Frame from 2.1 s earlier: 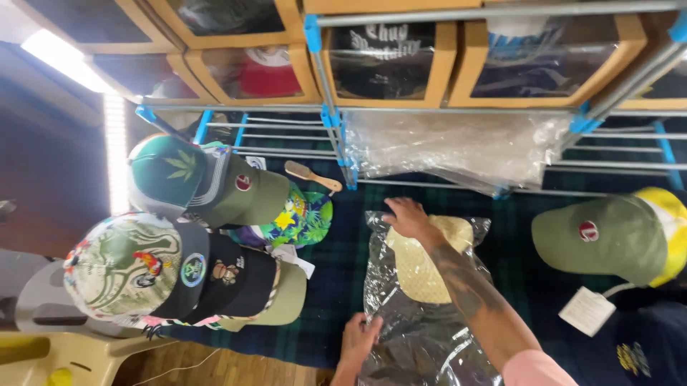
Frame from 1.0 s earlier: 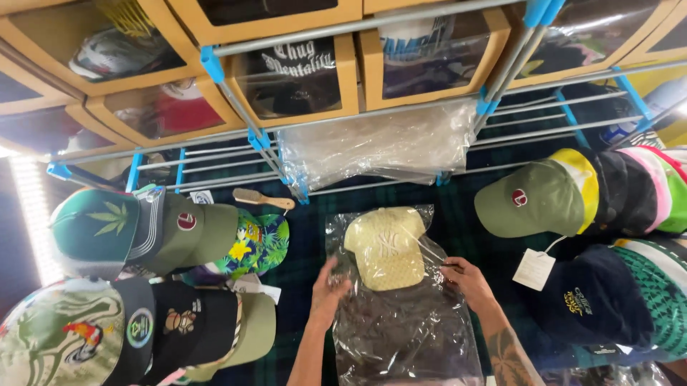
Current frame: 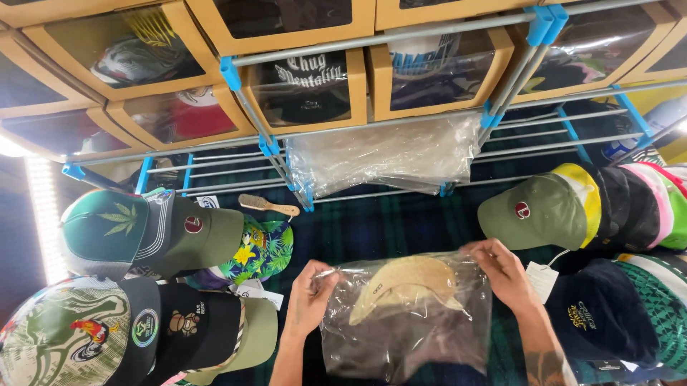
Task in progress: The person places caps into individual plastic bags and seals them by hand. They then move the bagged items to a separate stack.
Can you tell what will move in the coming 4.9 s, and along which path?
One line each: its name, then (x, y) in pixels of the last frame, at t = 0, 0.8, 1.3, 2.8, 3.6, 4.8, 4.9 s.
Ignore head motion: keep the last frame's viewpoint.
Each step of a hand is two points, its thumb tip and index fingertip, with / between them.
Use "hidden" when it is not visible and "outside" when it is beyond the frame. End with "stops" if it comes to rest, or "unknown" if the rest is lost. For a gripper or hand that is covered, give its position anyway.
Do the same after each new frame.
cream cap in clear plastic bag: (406, 292) (396, 270) (398, 279) (388, 281) stops
left hand: (337, 273)/(335, 275) (348, 282)/(329, 262) (322, 252)/(321, 232) (326, 257)/(327, 263) (353, 238)/(359, 243) (353, 254)/(359, 256) (357, 254)/(367, 255)
right hand: (476, 253)/(469, 255) (448, 267)/(456, 258) (474, 233)/(471, 225) (433, 236)/(431, 239) (432, 226)/(432, 227) (431, 219)/(430, 219) (431, 219)/(430, 219)

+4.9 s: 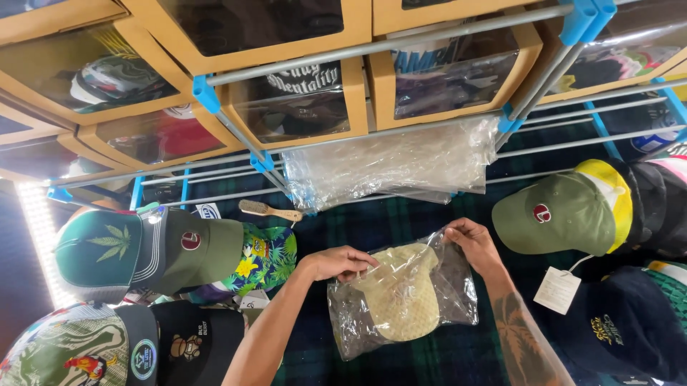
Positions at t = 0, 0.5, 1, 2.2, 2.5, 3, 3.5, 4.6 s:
cream cap in clear plastic bag: (401, 291) (402, 292) (401, 289) (396, 278) (395, 277) (392, 274) (390, 268) (395, 264)
left hand: (366, 268)/(377, 268) (383, 274)/(389, 272) (362, 287)/(362, 291) (343, 286)/(353, 279) (342, 281)/(351, 275) (336, 248)/(340, 247) (337, 216)/(337, 213) (340, 220)/(341, 224)
right hand: (445, 228)/(444, 228) (443, 231)/(442, 231) (450, 227)/(448, 228) (444, 226)/(443, 227) (445, 226)/(443, 227) (449, 225)/(447, 226) (445, 222)/(444, 221) (441, 212)/(439, 214)

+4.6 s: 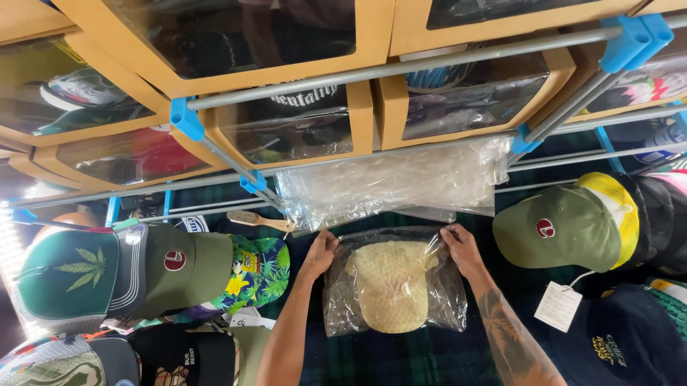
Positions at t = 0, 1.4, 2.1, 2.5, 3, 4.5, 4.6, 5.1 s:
cream cap in clear plastic bag: (393, 284) (400, 277) (398, 288) (398, 283) (399, 276) stops
left hand: (334, 237)/(335, 241) (326, 263)/(329, 260) (339, 324)/(341, 321) (339, 313)/(340, 313) (342, 296)/(342, 302) (383, 322)/(378, 294) (368, 320)/(365, 294) (348, 318)/(346, 300)
right hand: (441, 228)/(439, 230) (466, 237)/(462, 238) (465, 301)/(460, 304) (462, 294)/(458, 298) (461, 296)/(458, 296) (465, 292)/(460, 286) (464, 291)/(459, 285) (466, 309)/(471, 281)

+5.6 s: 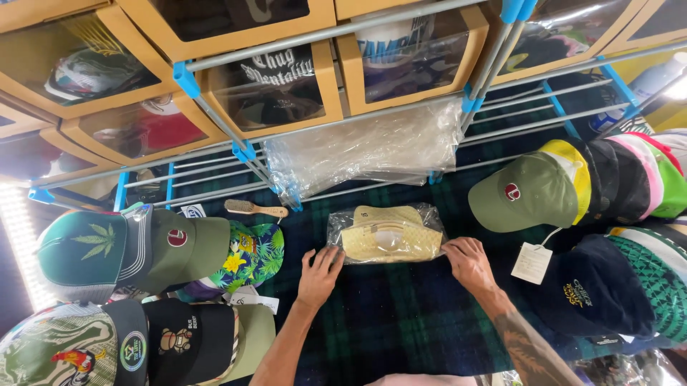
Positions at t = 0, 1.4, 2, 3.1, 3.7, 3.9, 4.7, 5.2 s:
cream cap in clear plastic bag: (388, 235) (390, 288) (392, 295) (406, 280) (427, 263) (407, 266) outside outside
left hand: (338, 259)/(345, 252) (364, 268)/(358, 249) (343, 310)/(326, 291) (371, 320)/(373, 318) (383, 294)/(392, 285) (390, 309)/(392, 295) (616, 353)/(605, 335) outside
right hand: (446, 248)/(442, 246) (411, 260)/(412, 245) (445, 302)/(456, 280) (425, 311)/(424, 312) (458, 301)/(454, 295) (444, 299)/(442, 293) outside outside

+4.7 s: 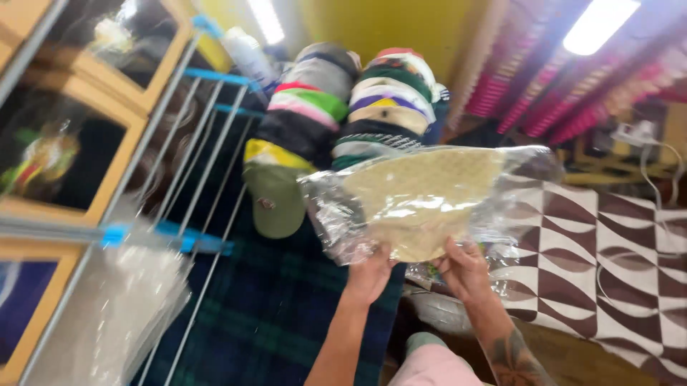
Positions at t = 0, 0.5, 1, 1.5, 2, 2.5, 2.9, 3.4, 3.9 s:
cream cap in clear plastic bag: (427, 200) (542, 214) (533, 216) (556, 224) (521, 214) (524, 214) (525, 215) (521, 213) (517, 206)
left hand: (389, 242)/(381, 234) (507, 236)/(507, 235) (512, 233)/(501, 232) (503, 230)/(509, 192) (477, 213)/(480, 185) (449, 254)/(484, 247) (448, 249)/(481, 242) (443, 251)/(477, 248) (452, 259)/(485, 244)
right hand: (447, 240)/(447, 237) (556, 253)/(561, 249) (535, 245)/(538, 244) (551, 246)/(551, 249) (517, 236)/(521, 239) (521, 234)/(519, 241) (521, 233)/(524, 241) (517, 230)/(516, 239) (514, 226)/(507, 240)

